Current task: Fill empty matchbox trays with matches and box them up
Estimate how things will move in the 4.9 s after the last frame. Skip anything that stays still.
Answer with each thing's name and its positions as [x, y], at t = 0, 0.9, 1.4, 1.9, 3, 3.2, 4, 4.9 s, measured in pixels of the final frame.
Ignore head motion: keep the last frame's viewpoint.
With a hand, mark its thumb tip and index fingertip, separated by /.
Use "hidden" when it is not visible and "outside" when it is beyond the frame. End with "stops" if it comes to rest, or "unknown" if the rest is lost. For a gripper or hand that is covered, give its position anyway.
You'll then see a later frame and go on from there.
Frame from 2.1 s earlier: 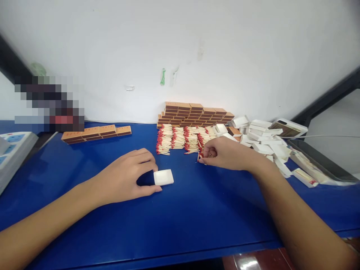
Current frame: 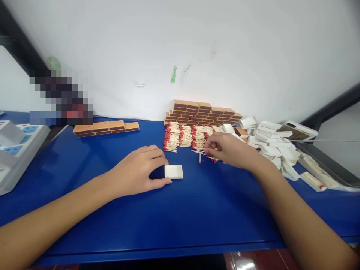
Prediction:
small bunch of matches: [206, 154] [196, 151] [196, 152] [196, 151] [196, 151] [195, 152] [195, 153] [191, 154]
right hand: [208, 149]/[209, 153] [199, 150]/[203, 155] [198, 151]/[203, 156] [200, 148]/[203, 152] [204, 147]/[206, 153] [205, 149]/[204, 154] [201, 151]/[202, 155] [195, 152]/[198, 157]

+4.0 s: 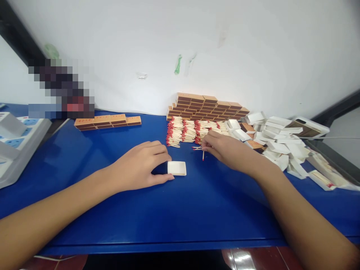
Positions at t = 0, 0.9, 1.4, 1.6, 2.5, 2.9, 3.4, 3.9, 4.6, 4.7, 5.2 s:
small bunch of matches: [199, 149] [195, 150] [179, 160] [177, 167] [176, 170] [177, 172] hidden hidden hidden hidden hidden
red-tipped match: [203, 155] [203, 155] [203, 155] [203, 155] [203, 155] [201, 154] [176, 167] hidden hidden hidden hidden
right hand: [205, 146]/[206, 151] [199, 148]/[201, 153] [187, 157]/[186, 159] [184, 160]/[184, 162] [204, 145]/[202, 148] [203, 152]/[205, 157] [183, 165]/[181, 168] [181, 168]/[182, 169] [183, 164]/[186, 169] stops

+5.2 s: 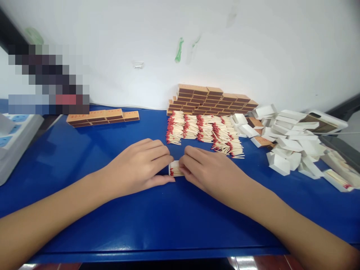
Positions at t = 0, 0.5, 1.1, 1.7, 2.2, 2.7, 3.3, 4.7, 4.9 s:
left hand: [177, 177]/[171, 164] [177, 178]/[171, 164] [174, 171]/[169, 159] [175, 173]/[169, 161] [175, 174]/[170, 161] [176, 176]/[171, 160] stops
right hand: [185, 164]/[188, 168] [186, 162]/[189, 170] [188, 174]/[186, 175] [184, 172]/[185, 174] [184, 173]/[185, 175] [191, 161]/[191, 163] [193, 163]/[193, 166] [189, 172]/[187, 175] [189, 172]/[186, 175]

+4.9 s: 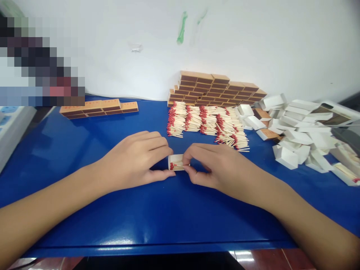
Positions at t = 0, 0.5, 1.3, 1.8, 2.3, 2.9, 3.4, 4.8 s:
right hand: [191, 166]/[188, 169] [189, 166]/[188, 171] [187, 160]/[187, 163] [182, 161]/[186, 164] [177, 164]/[182, 167] [195, 138]/[193, 141] [180, 139]/[182, 140] [183, 142]/[182, 144]

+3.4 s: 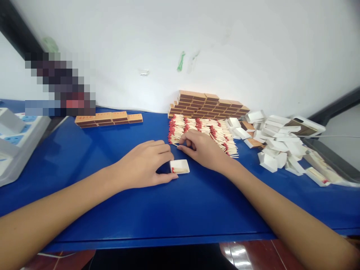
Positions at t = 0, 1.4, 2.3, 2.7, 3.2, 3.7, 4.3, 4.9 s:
white matchbox tray: [179, 167] [177, 161] [175, 158] stops
red-tipped match: [178, 145] [178, 145] [183, 150] [177, 159] [177, 160] hidden hidden hidden
left hand: [177, 174]/[171, 164] [175, 169]/[169, 159] [172, 164]/[167, 156] stops
right hand: [180, 146]/[182, 147] [183, 148]/[183, 150] [189, 149]/[192, 151] [181, 157]/[182, 159] [182, 157]/[181, 160] [181, 145]/[175, 144] [180, 145]/[181, 148] [183, 146]/[185, 149]

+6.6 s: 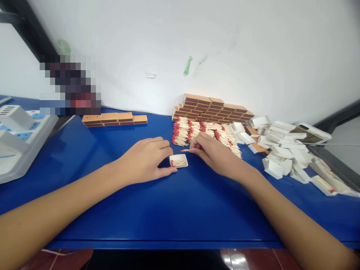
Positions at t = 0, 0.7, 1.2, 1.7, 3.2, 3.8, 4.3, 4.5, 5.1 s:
red-tipped match: [186, 151] [178, 164] hidden hidden hidden hidden hidden hidden hidden
right hand: [192, 149]/[194, 153] [181, 164]/[184, 166] [187, 145]/[187, 148] [189, 148]/[190, 151] [189, 147]/[190, 148] [182, 147]/[181, 146] [182, 147]/[183, 148] [181, 147]/[182, 148] [185, 148]/[188, 150]

